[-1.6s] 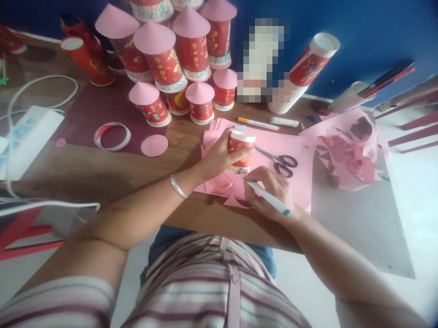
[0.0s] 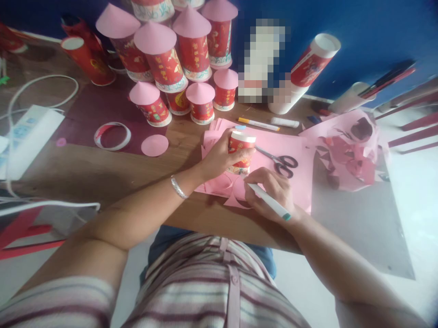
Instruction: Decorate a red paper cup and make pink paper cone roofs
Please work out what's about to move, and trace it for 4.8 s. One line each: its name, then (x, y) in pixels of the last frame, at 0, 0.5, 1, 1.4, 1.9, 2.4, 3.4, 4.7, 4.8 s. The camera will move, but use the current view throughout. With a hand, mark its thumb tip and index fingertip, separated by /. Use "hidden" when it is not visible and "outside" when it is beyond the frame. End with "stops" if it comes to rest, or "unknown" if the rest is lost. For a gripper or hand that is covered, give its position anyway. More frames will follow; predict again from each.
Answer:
small red patterned paper cup: (241, 152) (241, 152) (240, 152) (239, 151) (237, 147) (237, 146) (238, 139) stops
left hand: (256, 151)/(245, 132) (256, 151)/(245, 132) (256, 150)/(244, 132) (246, 139)/(244, 132) (251, 142)/(241, 131) (244, 134)/(242, 132) (240, 134)/(241, 128) stops
right hand: (251, 182)/(247, 186) (250, 182)/(246, 183) (250, 187)/(247, 191) (252, 184)/(248, 189) (254, 184)/(250, 187) (255, 182)/(250, 182) (256, 178)/(255, 179) (257, 180)/(249, 180) (257, 179)/(248, 178)

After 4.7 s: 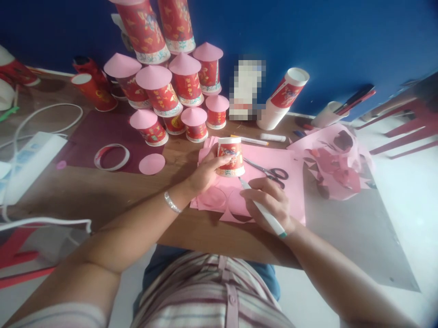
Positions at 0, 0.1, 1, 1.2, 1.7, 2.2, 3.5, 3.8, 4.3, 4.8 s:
small red patterned paper cup: (231, 157) (231, 156) (231, 159) (233, 159) (237, 163) stops
white marker with teal end: (264, 210) (264, 209) (270, 205) (272, 206) (274, 202) (274, 199) (279, 195) (278, 196) (278, 201) (275, 203)
left hand: (232, 155)/(234, 148) (231, 154)/(234, 147) (235, 160)/(234, 150) (235, 160)/(236, 152) (238, 168)/(243, 158) (241, 170)/(244, 158) (241, 170)/(241, 156) (243, 172)/(244, 157) (252, 178)/(240, 159) (253, 182)/(238, 155)
right hand: (249, 194)/(240, 195) (249, 194)/(239, 194) (248, 194)/(249, 184) (249, 192)/(251, 186) (255, 188)/(256, 183) (254, 187)/(256, 180) (257, 183)/(260, 178) (256, 184)/(259, 179) (256, 184)/(257, 182) (253, 186)/(254, 183)

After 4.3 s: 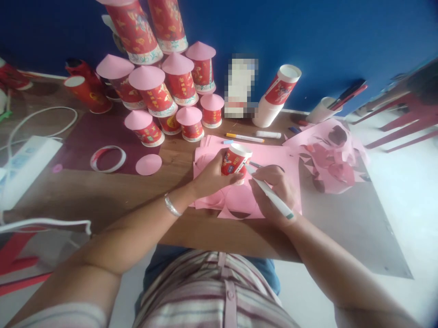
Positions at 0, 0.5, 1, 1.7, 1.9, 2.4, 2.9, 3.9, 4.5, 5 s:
white marker with teal end: (272, 196) (270, 198) (272, 192) (273, 190) (272, 193) (262, 201) (258, 202) (261, 199) (266, 196) (270, 194)
left hand: (248, 175)/(236, 157) (249, 179)/(234, 153) (241, 170)/(238, 154) (242, 171)/(237, 152) (244, 174)/(235, 153) (251, 184)/(238, 160) (247, 183)/(235, 162) (248, 183)/(234, 160) stops
right hand: (252, 181)/(252, 178) (249, 183)/(249, 179) (251, 178)/(252, 176) (253, 180)/(254, 174) (251, 181)/(253, 177) (250, 188)/(244, 184) (249, 189)/(240, 185) (249, 185)/(243, 183) (252, 180)/(248, 178) (254, 178)/(252, 177)

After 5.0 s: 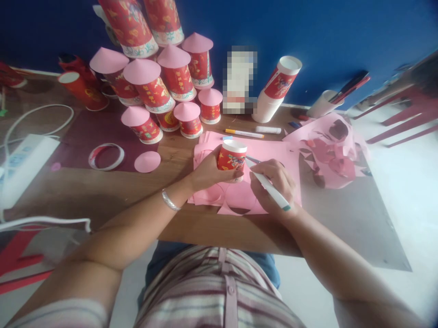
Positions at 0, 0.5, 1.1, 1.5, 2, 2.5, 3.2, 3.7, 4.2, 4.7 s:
white marker with teal end: (270, 189) (274, 186) (270, 189) (273, 189) (257, 198) (257, 196) (254, 194) (259, 192) (264, 189) (265, 189)
left hand: (247, 175)/(238, 156) (245, 172)/(237, 155) (241, 172)/(235, 154) (238, 171)/(235, 151) (248, 178)/(234, 149) (247, 179)/(235, 149) (246, 177)/(232, 151) (240, 169)/(232, 148) stops
right hand: (253, 173)/(251, 172) (254, 173)/(252, 172) (249, 174)/(248, 176) (253, 174)/(251, 173) (247, 184)/(239, 175) (248, 184)/(240, 171) (245, 186)/(235, 174) (248, 183)/(239, 171) (250, 177)/(245, 170) (251, 177)/(245, 168)

